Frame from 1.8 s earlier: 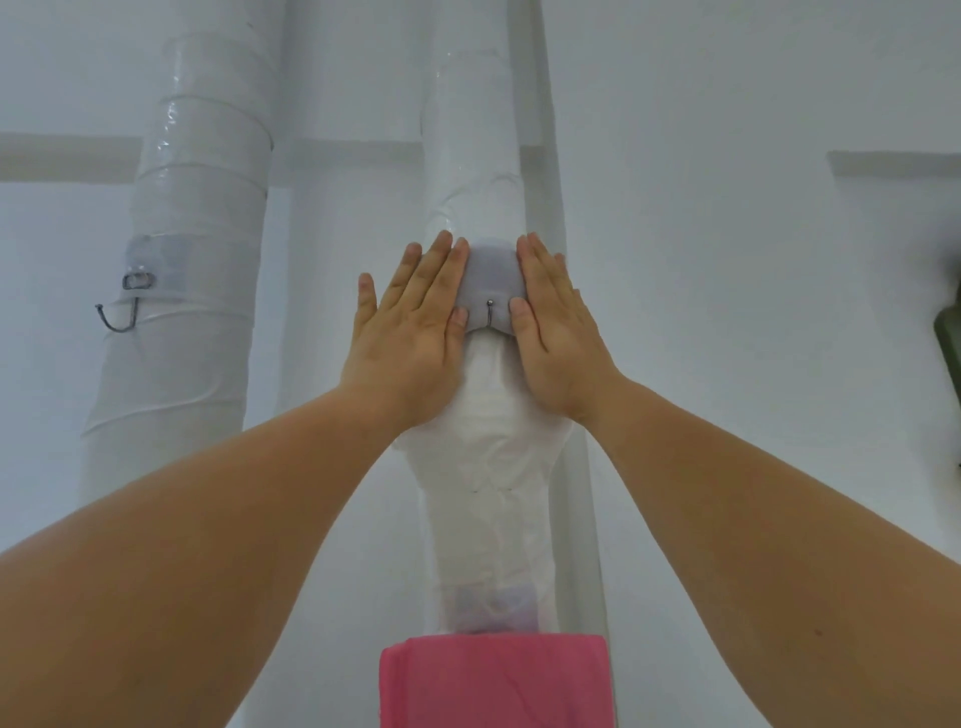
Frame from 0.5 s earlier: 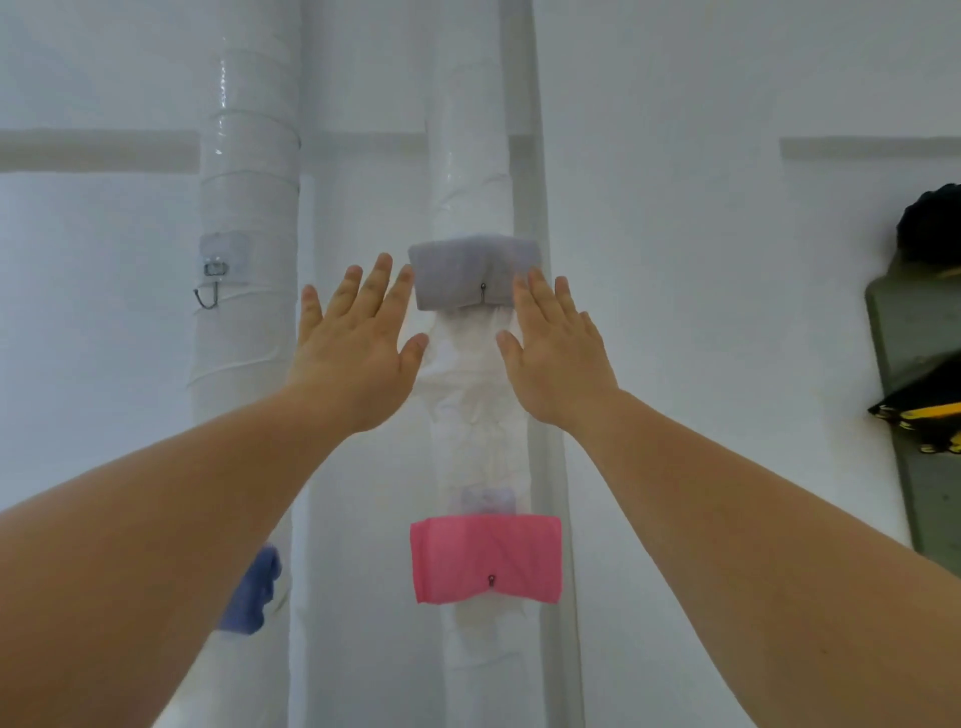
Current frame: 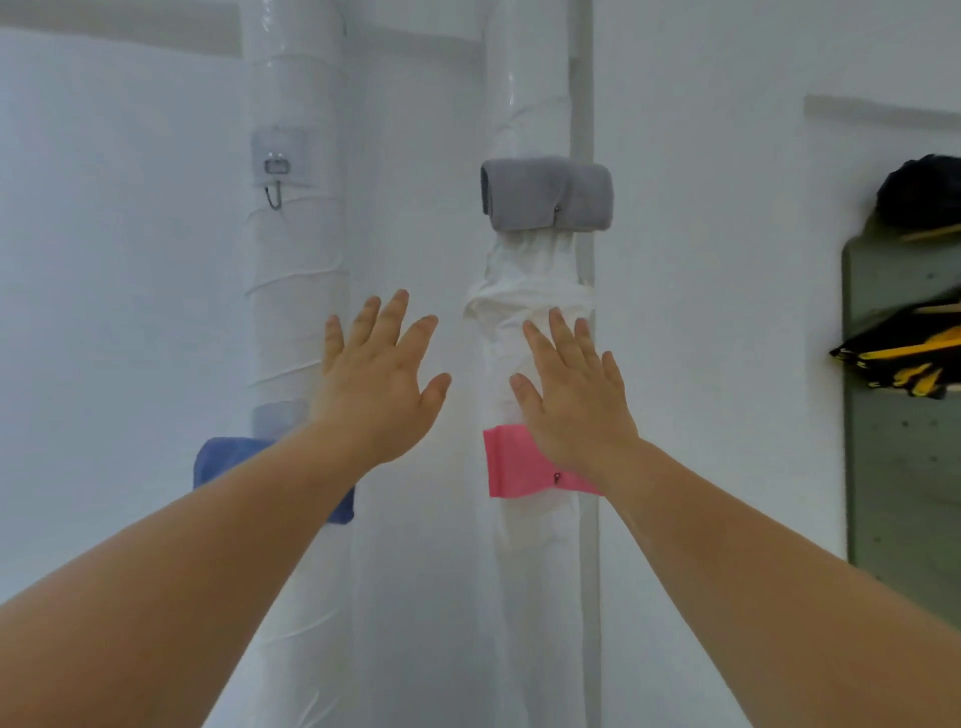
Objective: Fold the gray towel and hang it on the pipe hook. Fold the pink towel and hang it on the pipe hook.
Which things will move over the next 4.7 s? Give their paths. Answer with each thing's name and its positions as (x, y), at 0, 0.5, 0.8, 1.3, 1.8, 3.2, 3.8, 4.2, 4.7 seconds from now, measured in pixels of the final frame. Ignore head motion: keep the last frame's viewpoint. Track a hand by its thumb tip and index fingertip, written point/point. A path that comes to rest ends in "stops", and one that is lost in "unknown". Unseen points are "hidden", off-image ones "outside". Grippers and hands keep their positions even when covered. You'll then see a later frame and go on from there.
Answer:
left hand: (445, 368)/(428, 307) (122, 558)/(160, 455) (47, 727)/(122, 589) outside unknown
right hand: (520, 372)/(531, 318) (239, 545)/(292, 470) outside/(226, 631) unknown

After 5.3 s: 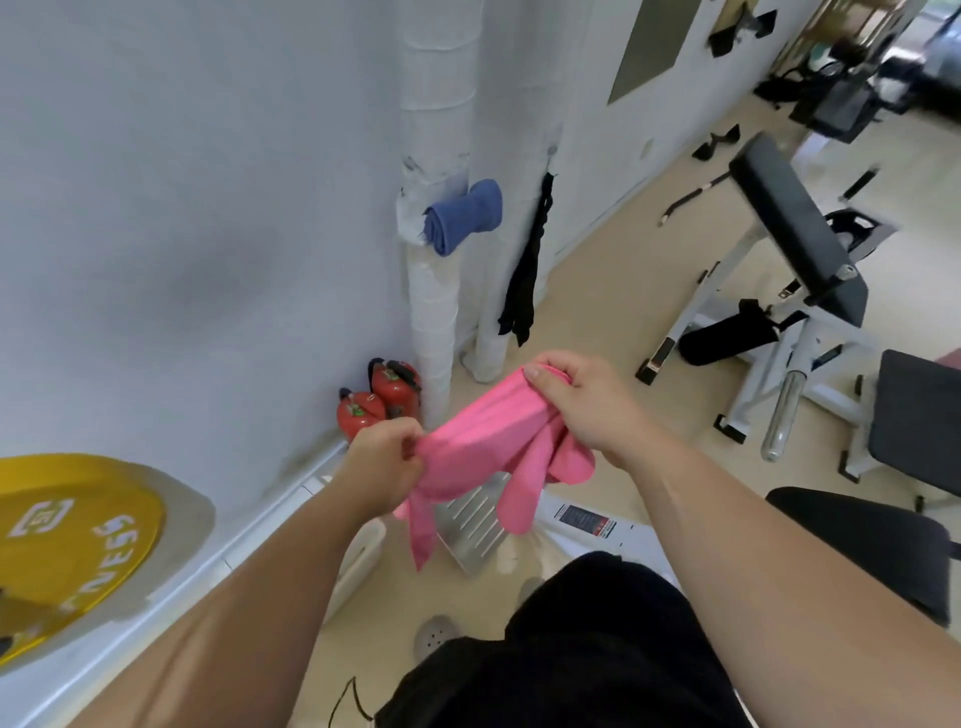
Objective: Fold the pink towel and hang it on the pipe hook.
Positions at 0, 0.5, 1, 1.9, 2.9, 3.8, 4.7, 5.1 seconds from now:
pink towel: (490, 444) (421, 443) (364, 424) (341, 430) (356, 425) (353, 431) (350, 433) (325, 425)
left hand: (405, 466)/(415, 465) (343, 449)/(331, 468) (210, 449)/(216, 494) (339, 410)/(340, 377) (303, 382)/(323, 368) (289, 390)/(303, 374) (306, 397)/(320, 370) (269, 395)/(293, 374)
right hand: (529, 365)/(522, 383) (507, 319)/(498, 333) (472, 316)/(485, 337) (347, 384)/(322, 372) (323, 374)/(329, 370) (339, 379)/(340, 379) (310, 378)/(327, 376) (327, 406)/(339, 397)

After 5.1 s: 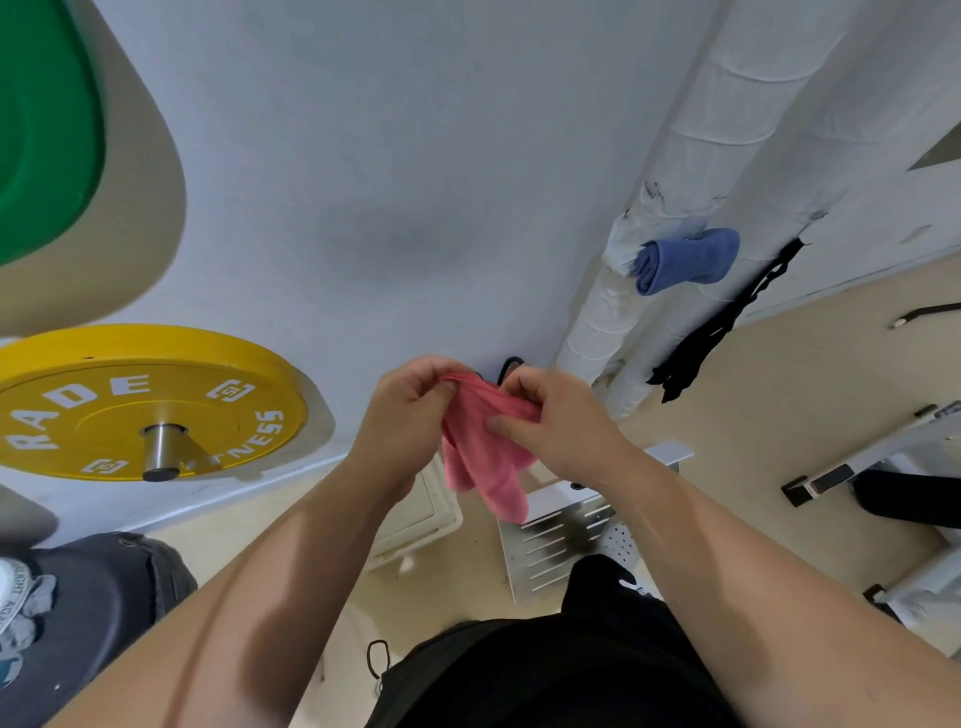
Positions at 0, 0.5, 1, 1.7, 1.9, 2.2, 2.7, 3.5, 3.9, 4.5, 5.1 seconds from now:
pink towel: (483, 441) (446, 433) (468, 402) (492, 417) (498, 447) (484, 452) (481, 397) (473, 431) (483, 387) (488, 370) (510, 381)
left hand: (445, 388)/(475, 380) (336, 352)/(363, 352) (332, 357)/(360, 353) (360, 393)/(386, 385) (385, 430)/(410, 420) (469, 419)/(492, 409) (480, 395)/(493, 374) (420, 378)/(447, 367) (448, 380)/(474, 301) (451, 259)/(492, 267) (396, 335)/(422, 293)
right hand: (490, 421)/(505, 417) (532, 433)/(560, 439) (572, 376)/(590, 396) (604, 367)/(616, 386) (592, 382)/(602, 409) (498, 402)/(508, 411) (476, 423)/(464, 425) (528, 385)/(546, 376) (533, 356)/(524, 291) (523, 452)/(518, 435) (625, 397)/(616, 384)

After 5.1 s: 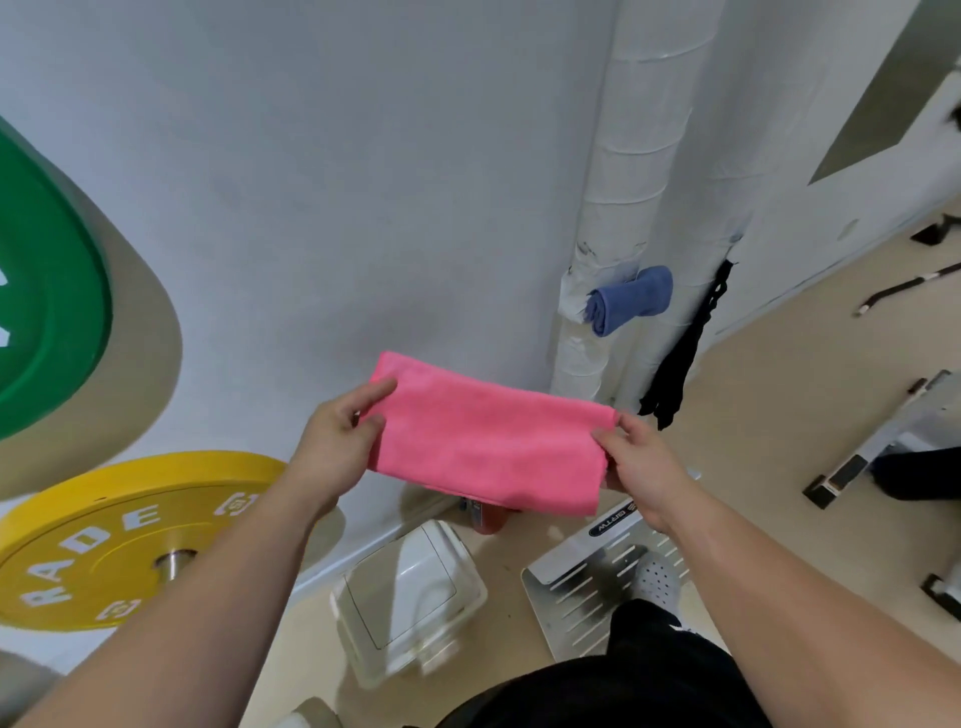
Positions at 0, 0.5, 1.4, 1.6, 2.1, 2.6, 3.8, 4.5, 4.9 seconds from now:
pink towel: (488, 438) (572, 428) (722, 390) (730, 386) (744, 300) (744, 82) hidden outside outside
left hand: (378, 418)/(395, 377) (576, 438)/(596, 400) (722, 364)/(667, 341) (712, 385)/(643, 334) (759, 347)/(727, 266) (731, 90)/(734, 50) unknown
right hand: (595, 431)/(586, 421) (591, 391)/(592, 387) (755, 341)/(764, 290) (777, 323)/(784, 291) (794, 329)/(769, 248) (797, 96)/(791, 62) unknown

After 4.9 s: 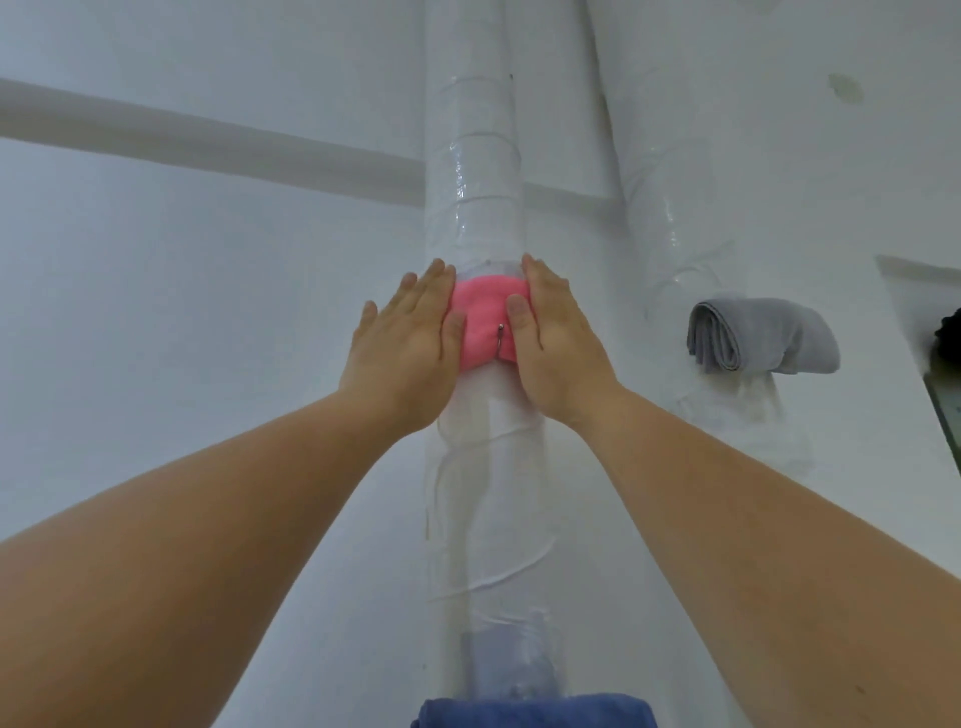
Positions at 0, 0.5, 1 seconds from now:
left hand: (453, 309)/(448, 267) (461, 314)/(442, 265) (454, 304)/(433, 242)
right hand: (515, 297)/(528, 258) (525, 301)/(535, 260) (534, 304)/(557, 249)

